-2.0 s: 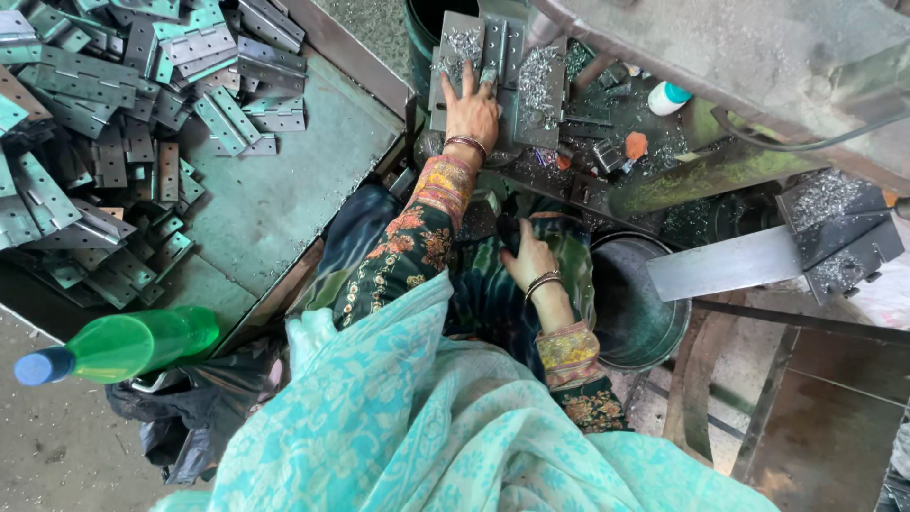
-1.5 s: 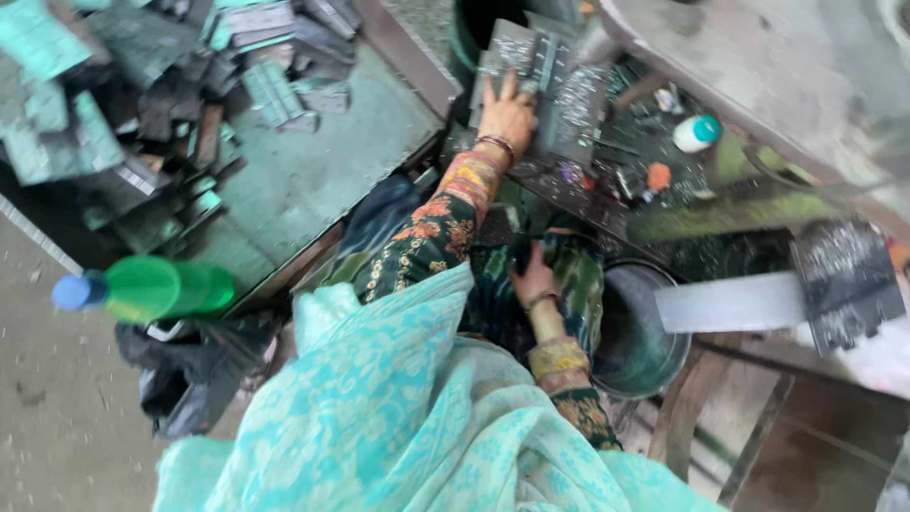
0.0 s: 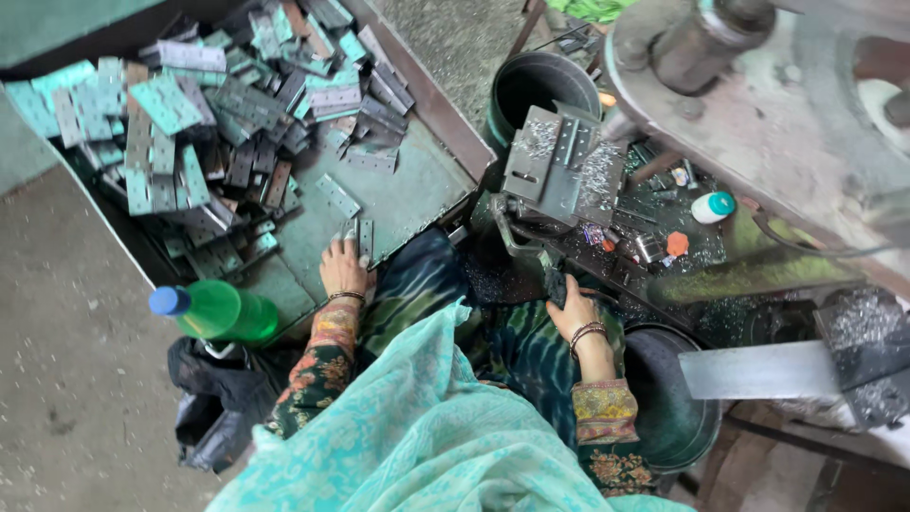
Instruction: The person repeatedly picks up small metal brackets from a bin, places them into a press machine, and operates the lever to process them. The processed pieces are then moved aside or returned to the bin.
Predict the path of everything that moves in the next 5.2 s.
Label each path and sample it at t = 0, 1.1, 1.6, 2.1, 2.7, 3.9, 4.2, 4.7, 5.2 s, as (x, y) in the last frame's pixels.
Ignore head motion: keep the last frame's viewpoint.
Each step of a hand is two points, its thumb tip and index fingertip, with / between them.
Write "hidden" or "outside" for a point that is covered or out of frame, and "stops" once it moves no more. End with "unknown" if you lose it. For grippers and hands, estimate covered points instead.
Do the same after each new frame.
metal hinge bracket: (358, 239) (580, 193) (583, 191) (595, 163) (599, 161) (601, 145) (608, 148) (611, 153) (599, 207)
bent press lever with black grip: (555, 282) (577, 284) (575, 282) (573, 284) (571, 288) (562, 295) (581, 283) (570, 304) (584, 292)
left hand: (367, 257)/(354, 238) (553, 214)/(559, 190) (565, 234)/(563, 212) (573, 207)/(571, 193) (570, 198)/(573, 181) (575, 179)/(573, 163) (579, 181)/(579, 167) (589, 180)/(586, 163) (563, 233)/(565, 218)
right hand: (548, 304)/(571, 272) (563, 311)/(585, 278) (562, 310)/(583, 278) (555, 314)/(580, 292) (555, 313)/(582, 285) (546, 315)/(573, 289) (565, 310)/(592, 286) (556, 320)/(581, 298) (570, 312)/(591, 294)

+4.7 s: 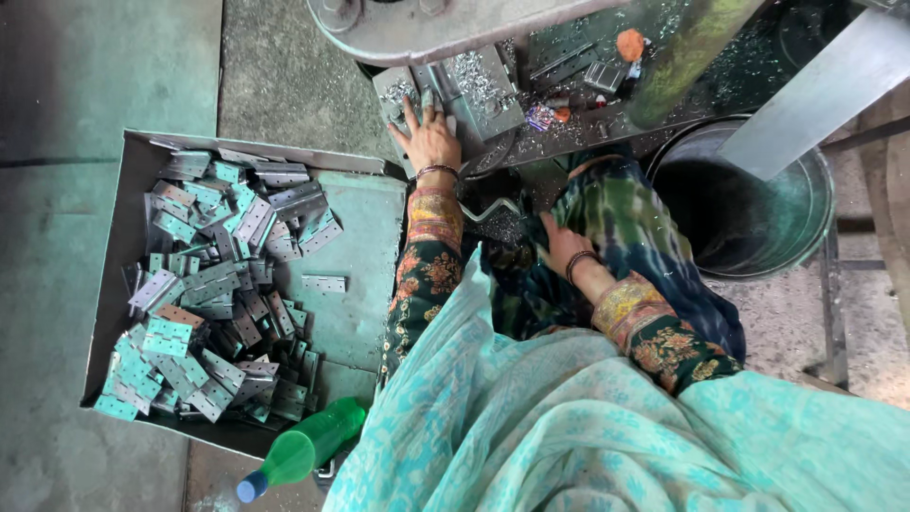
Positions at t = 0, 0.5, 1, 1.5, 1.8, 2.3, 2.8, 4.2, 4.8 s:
metal hinge bracket: (434, 88) (461, 143) (461, 169) (455, 163) (467, 141) (465, 121) (461, 122) (456, 116) (447, 96)
bent press lever with black grip: (535, 228) (525, 216) (528, 210) (535, 218) (535, 217) (534, 216) (537, 225) (543, 235) (541, 233)
left hand: (451, 119)/(439, 106) (469, 182)/(461, 168) (462, 190)/(454, 172) (454, 171)/(430, 154) (479, 177)/(460, 162) (480, 152)/(466, 146) (472, 157)/(463, 146) (463, 153)/(457, 134) (458, 142)/(452, 123)
right hand: (540, 247)/(546, 209) (534, 239)/(542, 205) (522, 211)/(539, 174) (514, 159)/(507, 139) (503, 175)/(486, 156) (538, 235)/(537, 194) (547, 253)/(548, 209) (553, 260)/(554, 218) (548, 252)/(552, 213)

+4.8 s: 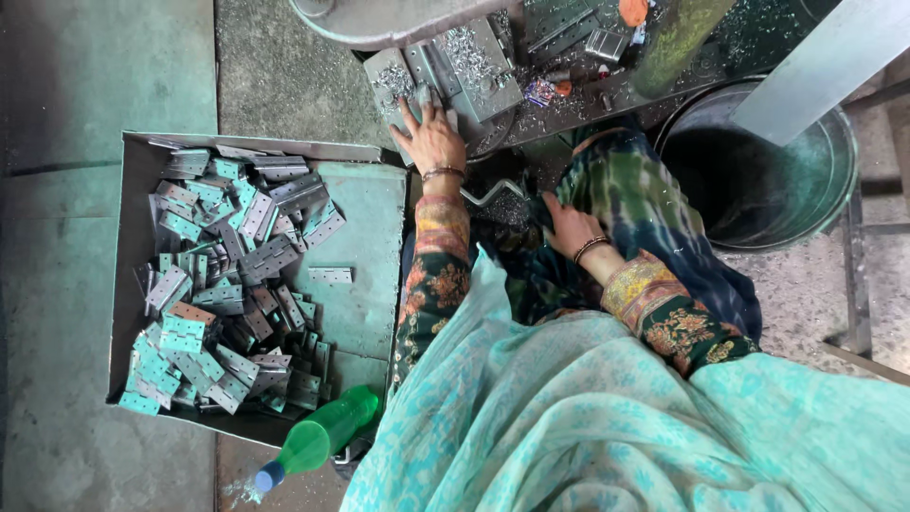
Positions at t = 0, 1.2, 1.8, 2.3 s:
metal hinge bracket: (330, 274) (330, 274) (345, 313) (366, 332)
bent press lever with black grip: (539, 210) (521, 196) (520, 196) (512, 199)
left hand: (447, 122)/(439, 102) (363, 221)/(342, 207) (370, 301)/(361, 296) (371, 323)/(341, 317)
right hand: (547, 230)/(549, 189) (537, 219)/(535, 181) (537, 220)/(533, 180) (530, 220)/(524, 185)

